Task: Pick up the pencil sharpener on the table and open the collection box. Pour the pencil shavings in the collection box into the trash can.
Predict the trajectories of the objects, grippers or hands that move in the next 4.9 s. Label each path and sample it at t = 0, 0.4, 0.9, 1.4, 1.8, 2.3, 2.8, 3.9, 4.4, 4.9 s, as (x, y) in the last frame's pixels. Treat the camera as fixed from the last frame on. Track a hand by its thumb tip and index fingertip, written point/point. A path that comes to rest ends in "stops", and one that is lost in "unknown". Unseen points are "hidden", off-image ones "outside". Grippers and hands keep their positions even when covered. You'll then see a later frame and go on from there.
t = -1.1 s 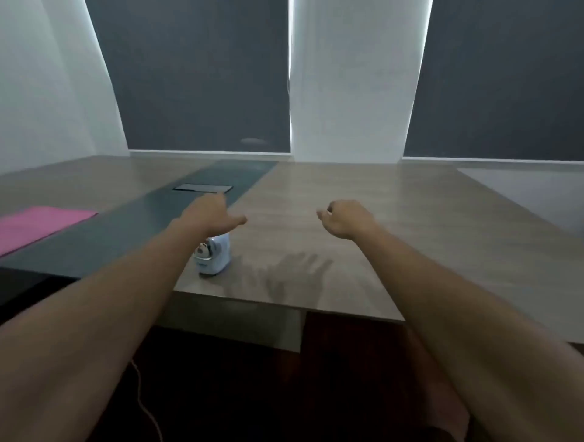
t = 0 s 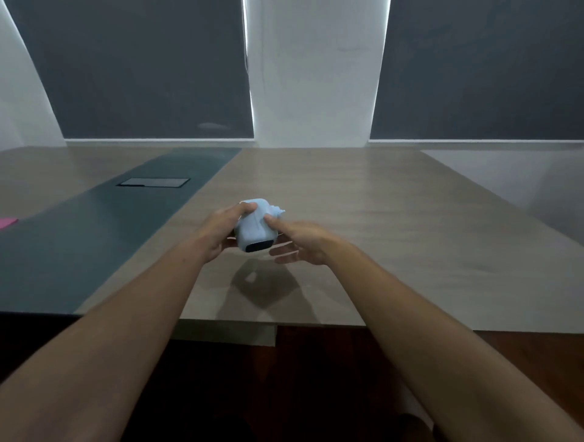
light blue pencil sharpener: (256, 225) (283, 221) (292, 232) (299, 241) (302, 247) hidden hidden hidden hidden hidden
translucent blue shavings collection box: hidden (306, 231) (327, 237) (351, 238) (465, 264) outside outside outside outside outside
left hand: (256, 207)/(257, 210) (283, 204)/(284, 206) (296, 227)/(284, 213) (310, 220)/(285, 204) (437, 203)/(422, 208) outside outside outside outside outside/(515, 430)
right hand: (265, 216)/(264, 234) (304, 216)/(300, 230) (335, 232)/(336, 230) (360, 233)/(362, 229) (484, 265)/(478, 253) outside outside outside outside (573, 438)/outside

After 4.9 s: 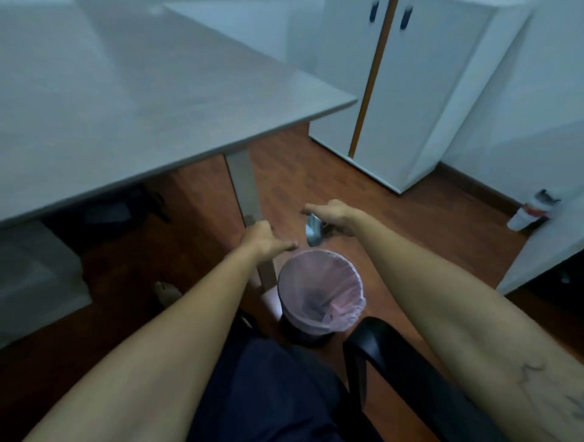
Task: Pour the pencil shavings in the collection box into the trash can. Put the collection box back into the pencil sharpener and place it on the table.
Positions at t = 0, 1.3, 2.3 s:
translucent blue shavings collection box: (315, 230) outside hidden
left hand: (301, 243)/(273, 232) outside outside
right hand: (298, 213)/(312, 224) outside outside

